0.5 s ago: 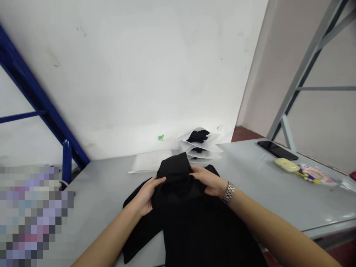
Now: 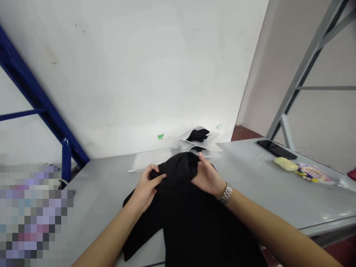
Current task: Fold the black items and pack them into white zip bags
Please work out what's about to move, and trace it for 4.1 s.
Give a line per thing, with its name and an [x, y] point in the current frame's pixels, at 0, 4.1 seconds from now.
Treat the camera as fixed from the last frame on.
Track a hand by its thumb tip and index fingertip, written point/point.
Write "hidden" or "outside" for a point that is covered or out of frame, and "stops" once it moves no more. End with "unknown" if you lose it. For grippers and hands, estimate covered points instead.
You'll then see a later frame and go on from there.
black fabric balaclava: [177, 178] [167, 193]
right hand: [193, 160]/[181, 159] [187, 166]/[185, 165]

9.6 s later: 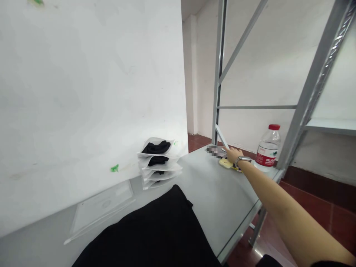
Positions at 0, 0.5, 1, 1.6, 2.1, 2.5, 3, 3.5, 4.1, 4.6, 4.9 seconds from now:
black fabric balaclava: [153, 234] [153, 234] [139, 254] [142, 247] outside [134, 235] [135, 243] [130, 207] [138, 231] [141, 224] [130, 212]
right hand: [231, 154]/[231, 151] [201, 187]/[194, 182] [197, 251]/[182, 236] [177, 192]/[174, 192] [187, 225]/[184, 204] [181, 183]/[179, 178] outside [148, 184]/[131, 206] [136, 214]/[133, 212] [142, 208]/[142, 206] [139, 201]/[129, 204]

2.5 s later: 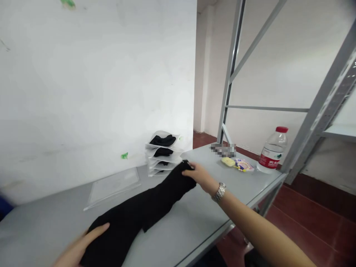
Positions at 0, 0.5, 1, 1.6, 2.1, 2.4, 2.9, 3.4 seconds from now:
black fabric balaclava: [139, 211] [140, 217] [138, 189] [143, 209] [145, 204] [137, 193] [147, 194] [142, 207]
frosted white zip bag: [113, 188] [113, 188] [113, 188] [113, 188] [113, 188] [113, 188] [114, 187] [123, 184]
left hand: [108, 224]/[106, 221] [130, 219]/[133, 211] [127, 193]/[124, 180] [132, 197]/[131, 184] [126, 196]/[131, 196] [131, 197]/[128, 194] [108, 201]/[111, 200] [118, 196]/[119, 203]
right hand: [183, 173]/[182, 169] [123, 262]/[117, 238] [154, 170]/[139, 186] [143, 193]/[140, 191] [148, 189]/[148, 187] [146, 182]/[137, 185] [148, 186]/[146, 186] [140, 201]/[140, 198]

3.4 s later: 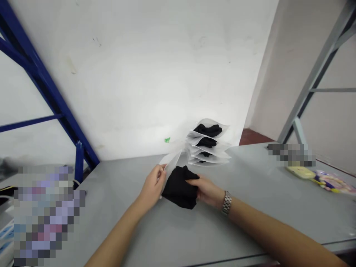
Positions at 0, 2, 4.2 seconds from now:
black fabric balaclava: [181, 188] hidden [174, 184]
frosted white zip bag: [170, 162] [178, 181] [159, 162]
left hand: [166, 171]/[167, 178] [194, 204]/[200, 205] [129, 176]/[124, 165]
right hand: [184, 181]/[183, 179] [186, 173]/[176, 179] [214, 178]/[206, 178]

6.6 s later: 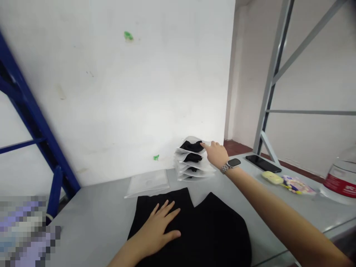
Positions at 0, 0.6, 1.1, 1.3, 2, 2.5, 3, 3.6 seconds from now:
black fabric balaclava: [192, 146] [161, 182] [168, 196] [169, 196] [195, 161] [187, 172] [170, 200] [169, 211]
frosted white zip bag: [192, 145] [156, 183] [162, 194] [165, 195] [143, 179] [145, 182] stops
left hand: [179, 234]/[181, 208] [127, 179]/[151, 175] [158, 195]/[160, 196] [161, 198]/[161, 199] [133, 182]/[128, 180] [141, 188]/[142, 181] [157, 199]/[160, 196] [161, 203]/[157, 193]
right hand: [209, 150]/[201, 145] [184, 182]/[174, 176] [178, 202]/[170, 191] [179, 196]/[174, 193] [201, 166]/[205, 169] [192, 176]/[197, 178] [179, 189]/[183, 195] [182, 214]/[172, 196]

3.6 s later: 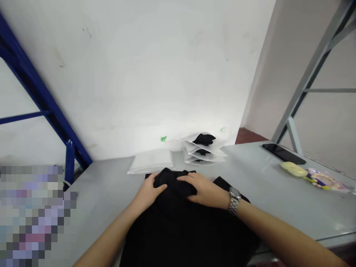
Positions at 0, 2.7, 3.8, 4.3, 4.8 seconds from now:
black fabric balaclava: [174, 191] [188, 199] [183, 167] [192, 215] [194, 222]
left hand: [167, 183]/[163, 173] [146, 195]/[152, 188] [124, 136]/[125, 135] unknown
right hand: [189, 196]/[179, 178] [220, 170]/[225, 173] [265, 130]/[267, 126] [265, 222]/[254, 222] [252, 185]/[239, 185]

